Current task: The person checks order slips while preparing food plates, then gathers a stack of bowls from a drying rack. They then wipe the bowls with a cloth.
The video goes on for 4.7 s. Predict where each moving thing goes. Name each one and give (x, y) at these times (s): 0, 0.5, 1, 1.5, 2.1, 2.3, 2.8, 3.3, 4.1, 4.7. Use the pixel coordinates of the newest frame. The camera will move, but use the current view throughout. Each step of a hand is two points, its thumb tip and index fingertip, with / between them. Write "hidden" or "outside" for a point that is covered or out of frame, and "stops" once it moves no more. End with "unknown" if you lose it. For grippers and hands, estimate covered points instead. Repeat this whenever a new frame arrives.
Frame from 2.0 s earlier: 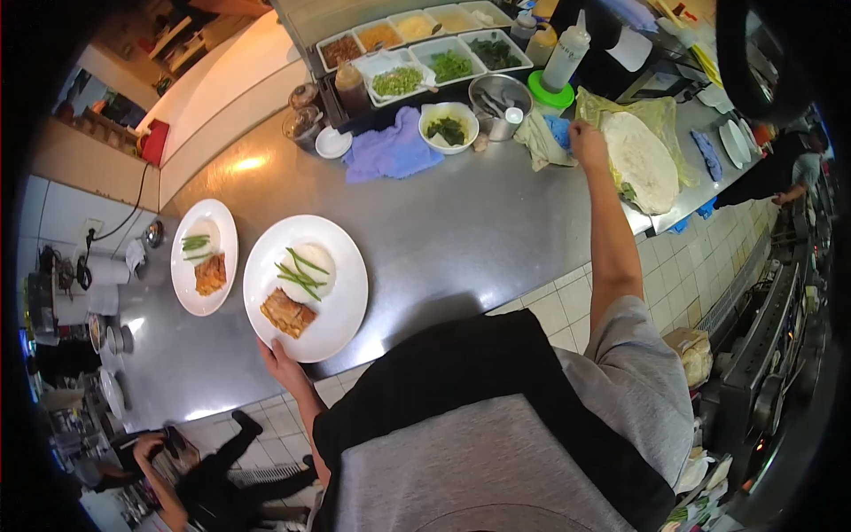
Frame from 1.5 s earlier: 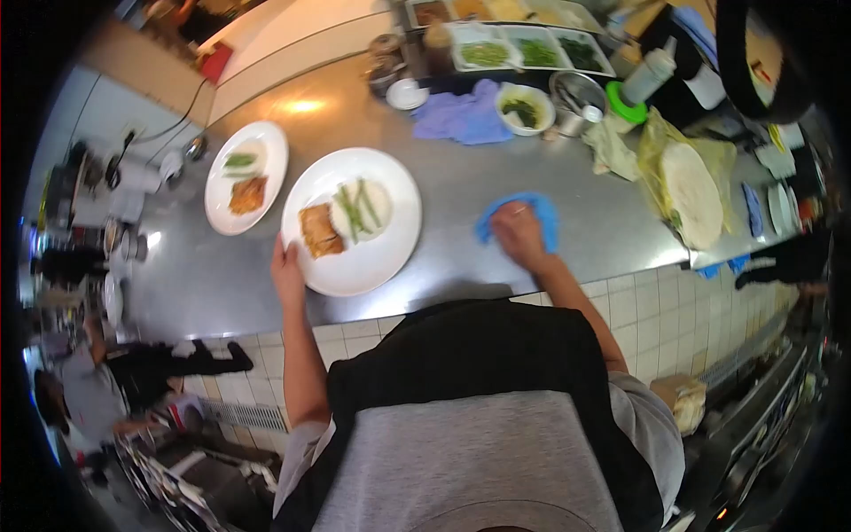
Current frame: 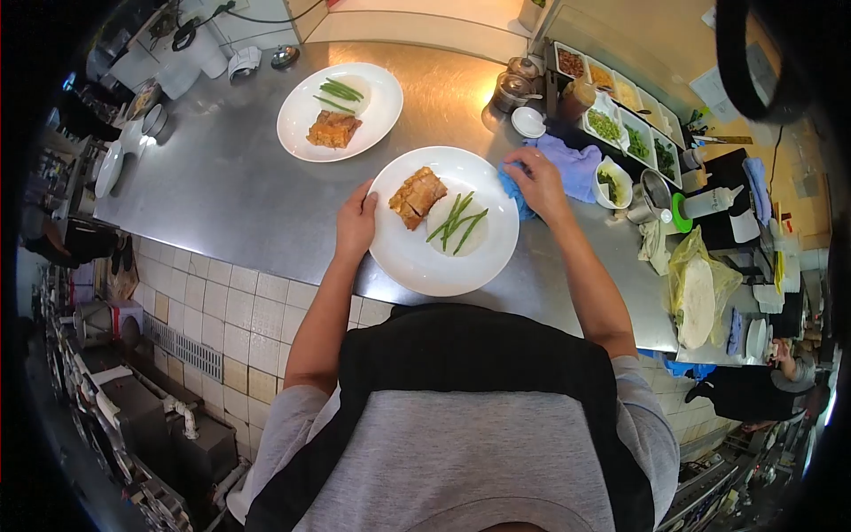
white plate with meat, rice and crossed green beans: (443, 221) (449, 226) (445, 199) (455, 160) stops
white plate with meat, rice and parallel green beans: (339, 112) (339, 112) (339, 112) (338, 111) (308, 220) (316, 250) (324, 252) (329, 256) (310, 216) (319, 165)
small bright blue cloth: (516, 189) (472, 179) (528, 229) (550, 275) (480, 279) (420, 254) (392, 278) (361, 285) (565, 277) (565, 277)
left hand: (374, 194)/(370, 181) (397, 176)/(402, 164) (375, 182)/(370, 172) (319, 153)/(313, 151) (267, 272)/(271, 261) (258, 280)/(262, 272) (262, 287)/(266, 279) (303, 314)/(294, 297) (297, 277)/(278, 262) (311, 216)/(305, 215)
right hand: (507, 172)/(509, 164) (463, 171)/(462, 168) (522, 191)/(523, 185) (551, 259)/(554, 251) (473, 277)/(469, 266) (399, 238)/(396, 228) (373, 268)/(378, 263) (352, 289)/(357, 284) (525, 260)/(525, 253) (577, 95)/(573, 83)

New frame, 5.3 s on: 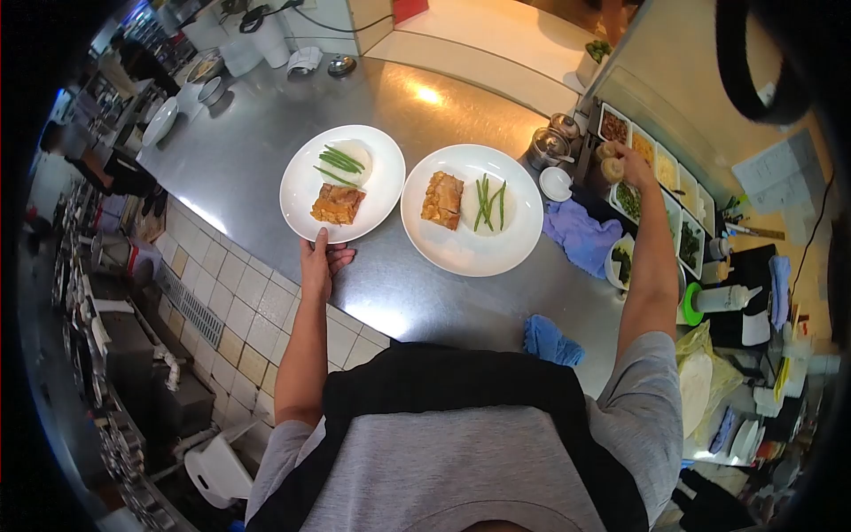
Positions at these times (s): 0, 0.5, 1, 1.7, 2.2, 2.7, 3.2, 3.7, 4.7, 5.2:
white plate with meat, rice and parallel green beans: (343, 184) (340, 185) (340, 186) (340, 188) (339, 189) (335, 186) (331, 183) (331, 183) (348, 157) (415, 54)
squeeze bottle of dark sauce: (610, 152) (665, 124) (538, 220) (532, 211) (533, 223) (438, 186) (364, 165) (358, 166) (607, 114) (614, 134)
left hand: (324, 228)/(322, 230) (324, 229)/(321, 229) (324, 232)/(323, 230) (324, 231)/(322, 229) (324, 232)/(322, 230) (298, 227)/(298, 217) (279, 223)/(283, 214) (280, 223)/(285, 216) (301, 193)/(310, 191) (386, 119)/(394, 119)
right hand: (610, 159)/(606, 148) (668, 115)/(665, 111) (534, 237)/(541, 213) (547, 213)/(545, 207) (525, 240)/(536, 216) (419, 189)/(437, 167) (377, 170)/(378, 161) (370, 164)/(375, 164) (596, 112)/(620, 111) (612, 137)/(622, 133)

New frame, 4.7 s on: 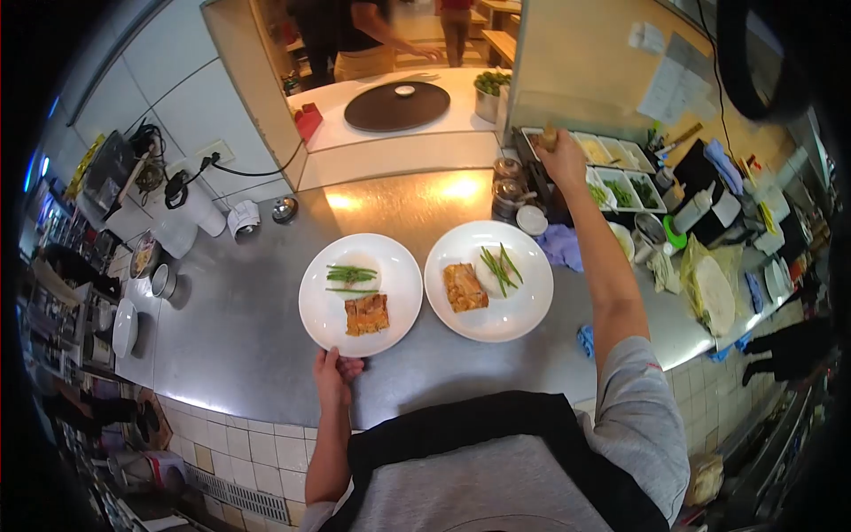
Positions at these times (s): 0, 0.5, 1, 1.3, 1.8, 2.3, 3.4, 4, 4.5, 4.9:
white plate with meat, rice and crossed green beans: (488, 281) (488, 281) (488, 281) (466, 263) (439, 208) (434, 158) stops
white plate with meat, rice and parallel green beans: (360, 295) (353, 166) stops
white printed order slip: hidden hidden hidden outside hidden hidden (573, 264) (746, 295) (723, 295) (720, 293)
left hand: (334, 348)/(339, 343) (367, 244)/(371, 239) (445, 313)/(447, 304) (414, 289)/(420, 281) (400, 233)/(404, 225) (419, 202)/(412, 199) (455, 303)/(452, 285) (591, 345)/(581, 316) (643, 326)/(639, 298) (642, 327)/(637, 297)
right hand: (540, 147)/(556, 135) (553, 156)/(557, 149) (550, 154)/(550, 157) (551, 176)/(560, 191) (511, 312)/(507, 317) (550, 200)/(547, 183) (479, 327)/(472, 314) (724, 232)/(723, 224) (661, 316)/(657, 311) (665, 319)/(657, 312)

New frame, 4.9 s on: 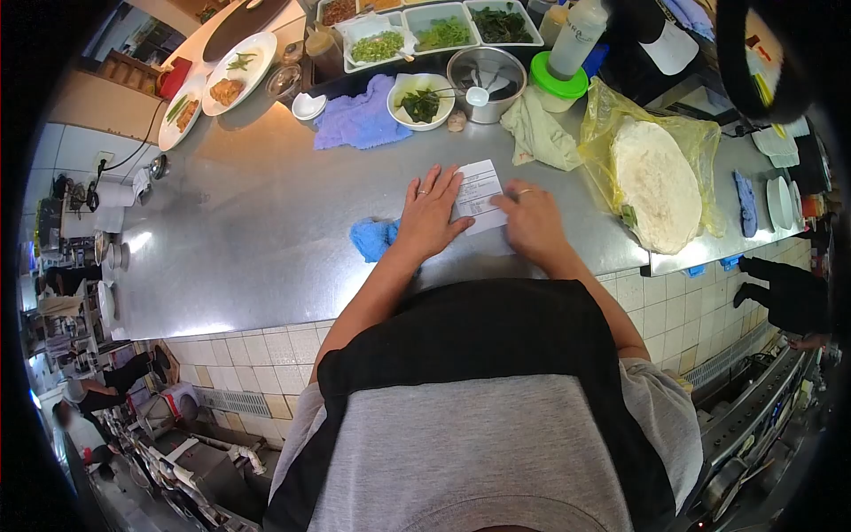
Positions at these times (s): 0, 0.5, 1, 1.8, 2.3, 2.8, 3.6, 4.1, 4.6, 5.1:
white printed order slip: (477, 196) (505, 189) (483, 192) (463, 209) (496, 170) (417, 111) hidden outside outside outside
left hand: (469, 221)/(457, 176) (467, 216)/(462, 178) (445, 206)/(456, 186) (443, 209)/(454, 190) (470, 163)/(491, 152) (408, 128)/(415, 107) (319, 214)/(308, 196) stops
right hand: (512, 211)/(498, 200) (606, 53)/(617, 52) (587, 38)/(587, 42) (612, 59)/(615, 63) (522, 141)/(529, 129) (449, 112)/(449, 84) unknown

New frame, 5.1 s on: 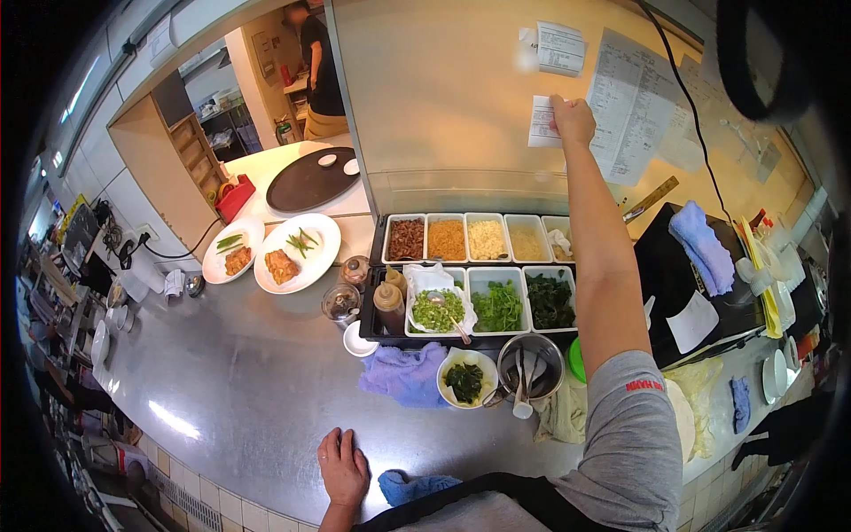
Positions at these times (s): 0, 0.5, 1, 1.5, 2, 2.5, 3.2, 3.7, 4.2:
white printed order slip: (161, 40) (161, 40) (161, 40) (159, 44) (217, 423) (344, 474) (349, 471) (348, 471) (436, 491)
left hand: (357, 453)/(349, 435) (355, 456)/(345, 437) (317, 468)/(315, 452) (237, 418)/(238, 411) (215, 421)/(223, 411) (340, 469)/(343, 462) (338, 465)/(338, 457) (340, 466)/(341, 459) (435, 485)/(439, 467)
right hand: (556, 97)/(564, 109) (529, 102)/(534, 118) (205, 98)/(225, 94) (149, 55)/(164, 52) (232, 439)/(237, 435) (628, 413)/(614, 419) (625, 307)/(620, 309) (628, 329)/(628, 327) (654, 364)/(652, 363)

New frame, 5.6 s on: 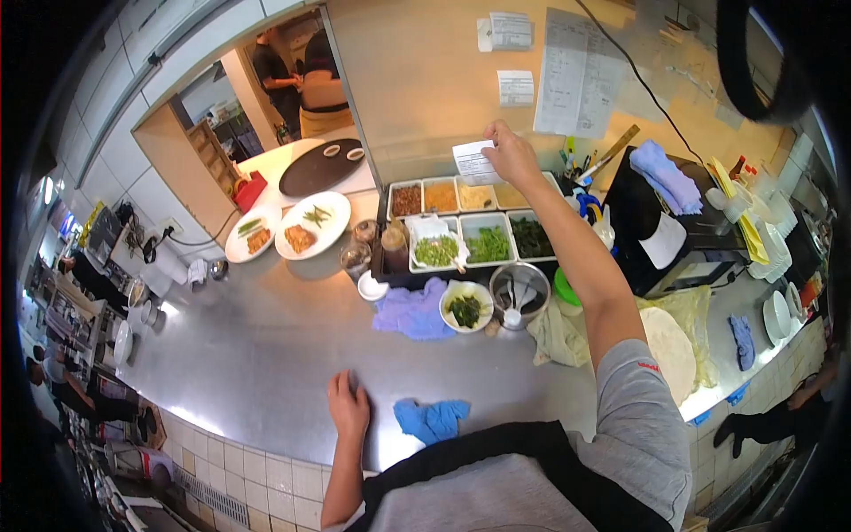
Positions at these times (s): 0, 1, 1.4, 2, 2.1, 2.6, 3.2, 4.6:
white printed order slip: (477, 162) (481, 97) (479, 96) (490, 115) stops
left hand: (359, 388)/(348, 372) (356, 390)/(350, 374) (356, 390)/(350, 374) (356, 394)/(350, 381) (357, 394)/(349, 380) (371, 430)/(362, 415) (367, 446)/(361, 436) (370, 507)/(350, 496)
right hand: (485, 148)/(491, 133) (494, 83)/(494, 77) (493, 86)/(485, 70) (493, 439)/(486, 432) (542, 431)/(540, 421) (584, 427)/(593, 416) (588, 418)/(596, 413) (509, 459)/(503, 446)

